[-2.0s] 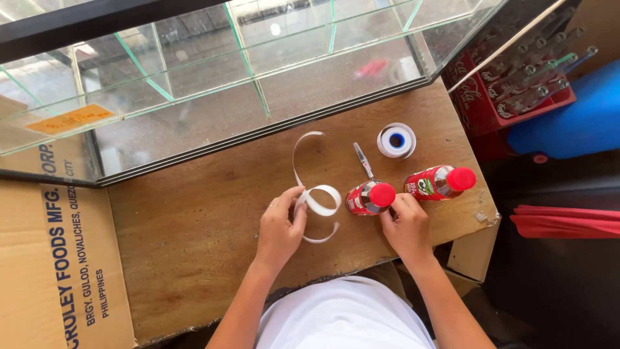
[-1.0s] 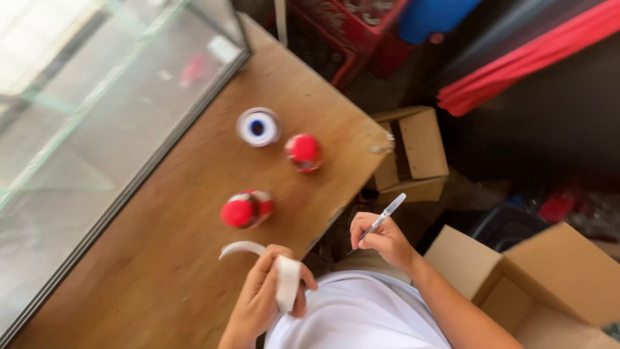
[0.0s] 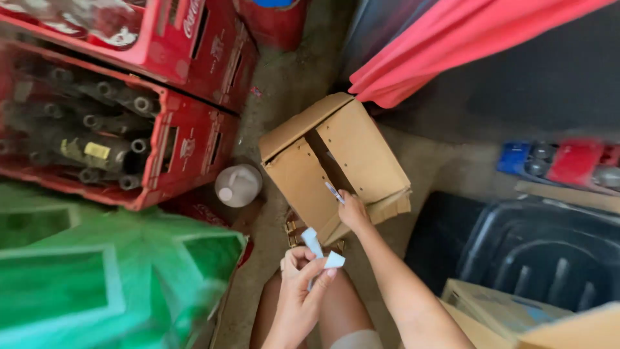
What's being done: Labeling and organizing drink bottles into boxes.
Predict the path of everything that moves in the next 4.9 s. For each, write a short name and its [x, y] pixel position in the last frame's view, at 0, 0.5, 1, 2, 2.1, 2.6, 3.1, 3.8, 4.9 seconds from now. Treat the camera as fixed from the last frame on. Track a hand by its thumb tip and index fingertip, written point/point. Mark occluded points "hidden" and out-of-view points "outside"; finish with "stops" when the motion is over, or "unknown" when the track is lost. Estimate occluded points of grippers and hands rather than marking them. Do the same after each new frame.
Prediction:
clear ballpoint pen: [336, 194] [342, 165] [338, 185] [380, 233] [376, 247] [392, 323] outside outside outside
curled white backing strip: [322, 252] [311, 228] [312, 168] hidden hidden hidden hidden hidden hidden
short white label strip: hidden hidden hidden [397, 212] [392, 226] outside outside outside outside
left hand: [333, 272]/[333, 264] [301, 253]/[305, 241] [309, 198]/[312, 183] [340, 208]/[340, 199] [358, 233]/[355, 212] outside outside outside outside
right hand: [342, 198]/[340, 190] [345, 168]/[342, 166] [340, 184]/[337, 179] [385, 206]/[387, 220] [381, 219]/[382, 234] [374, 333]/[353, 333] outside outside outside

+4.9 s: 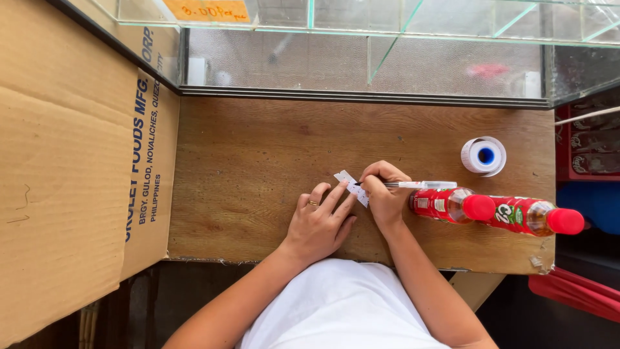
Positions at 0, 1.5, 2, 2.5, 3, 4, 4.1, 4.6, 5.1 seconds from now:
clear ballpoint pen: [407, 184] [400, 182] [401, 181] [411, 178] [410, 189] [404, 190] [406, 189] [408, 198] [408, 196]
left hand: [353, 218]/[353, 194] [349, 215]/[354, 197] [350, 214]/[355, 197] [349, 217]/[357, 203] [349, 218]/[356, 202] [349, 218]/[357, 203] stops
right hand: [370, 178]/[365, 180] [365, 177]/[361, 180] [365, 178]/[362, 180] [370, 180]/[365, 181] [373, 187]/[368, 188] [371, 184]/[367, 187] [371, 184]/[367, 187] [373, 191]/[369, 193] [372, 192]/[369, 194]

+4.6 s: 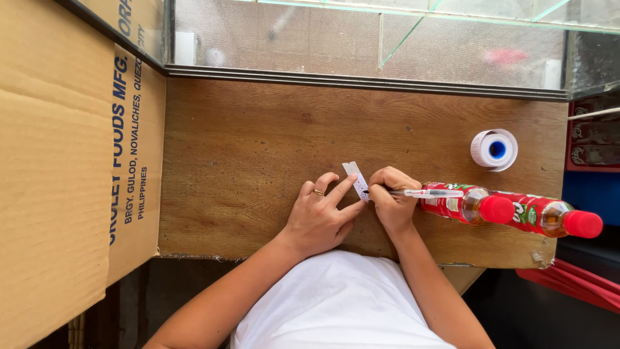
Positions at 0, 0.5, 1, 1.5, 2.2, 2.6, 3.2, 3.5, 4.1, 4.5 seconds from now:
clear ballpoint pen: [415, 193] [414, 191] [428, 191] [417, 199] [418, 198] [425, 261] [427, 267] [429, 267] [449, 279] [405, 191]
short white label strip: [356, 181] [356, 181] [358, 180] [357, 180] [358, 180] [344, 161] [339, 145] stops
white label roll with blue core: [494, 149] [494, 149] [494, 149] [494, 149] [494, 149] [494, 149] [494, 149] [484, 147] [366, 182] [348, 208]
left hand: [350, 216]/[362, 204] [351, 216]/[363, 201] [351, 216]/[363, 201] [351, 216]/[363, 202] [351, 216]/[364, 203] [344, 196]/[351, 184] [461, 163]/[492, 142] [462, 160]/[482, 147] [346, 180]/[355, 176] [330, 203]/[342, 197]
right hand: [377, 185]/[373, 187] [377, 186]/[373, 188] [383, 187]/[379, 190] [380, 191]/[377, 192] [381, 190]/[379, 193] [391, 222]/[388, 222] [399, 230]/[396, 228] [401, 232]/[399, 230] [413, 220]/[410, 217] [368, 213]/[361, 205]

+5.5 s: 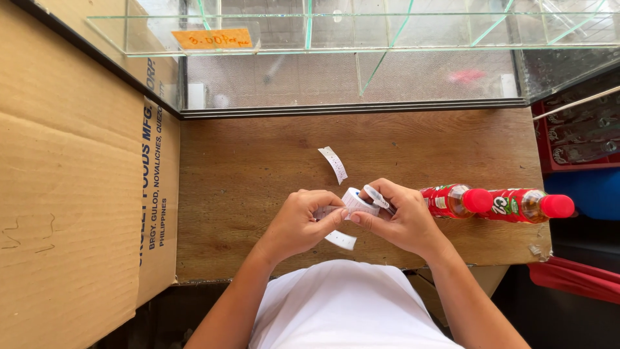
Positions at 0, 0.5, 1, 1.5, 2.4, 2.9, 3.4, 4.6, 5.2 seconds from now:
clear ballpoint pen: [377, 198] [375, 203] [391, 205] [375, 146] [393, 192] [379, 202] [393, 237] [399, 172] [385, 167]
short white label strip: [334, 164] [334, 164] [334, 164] [334, 163] [296, 150] stops
white label roll with blue core: [358, 203] [354, 208] [355, 200] [382, 141] [391, 131] stops
long white label strip: [337, 236] [344, 234] [348, 235] [350, 223] [353, 196] [362, 206] [369, 213] [370, 216] [366, 213]
left hand: [347, 214]/[345, 215] [351, 215]/[347, 217] [343, 210]/[350, 211] [349, 212]/[344, 212] [348, 193]/[349, 187] [340, 190]/[331, 166] [349, 216]/[348, 194] stops
right hand: [352, 218]/[363, 201] [353, 219]/[357, 211] [356, 214]/[357, 212] [370, 147]/[379, 145] [363, 193]/[367, 180] [367, 218]/[369, 205] [385, 252]/[389, 236] [356, 164]/[356, 161] [351, 170]/[348, 173]

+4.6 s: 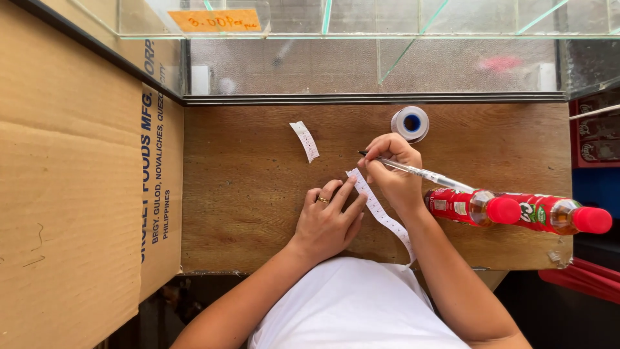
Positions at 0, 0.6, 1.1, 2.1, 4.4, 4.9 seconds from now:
clear ballpoint pen: [417, 171] [400, 164] [398, 163] [410, 242] outside [436, 307]
long white label strip: [382, 215] [377, 212] [376, 212] [364, 187] hidden [370, 233]
right hand: [370, 159]/[370, 157] [363, 165]/[360, 168] [362, 164]/[359, 168] [377, 214]/[377, 211] outside [432, 327]/[434, 320]

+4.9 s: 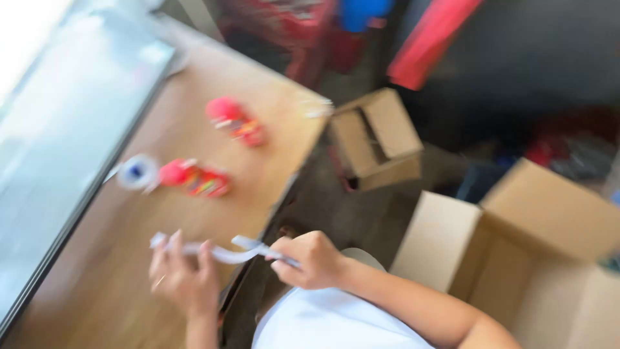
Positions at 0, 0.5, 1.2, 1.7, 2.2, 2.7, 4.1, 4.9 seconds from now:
clear ballpoint pen: [265, 251] [164, 239] [139, 229] [142, 233] stops
long white label strip: [215, 252] [201, 257] [200, 254] [212, 248] [196, 261] [187, 275] [204, 267] [202, 269]
left hand: [207, 243]/[180, 236] [204, 251]/[179, 244] [194, 249]/[147, 254] [202, 250]/[156, 254] [163, 262]/[144, 255] [165, 257]/[167, 249] [176, 257]/[188, 256] [178, 259]/[190, 255]
right hand: [280, 263]/[274, 259] [193, 244]/[185, 234] [173, 239]/[168, 226] [185, 250]/[188, 229] [177, 257]/[182, 249] [170, 257]/[167, 248] [184, 255]/[170, 248] [180, 261]/[165, 264]

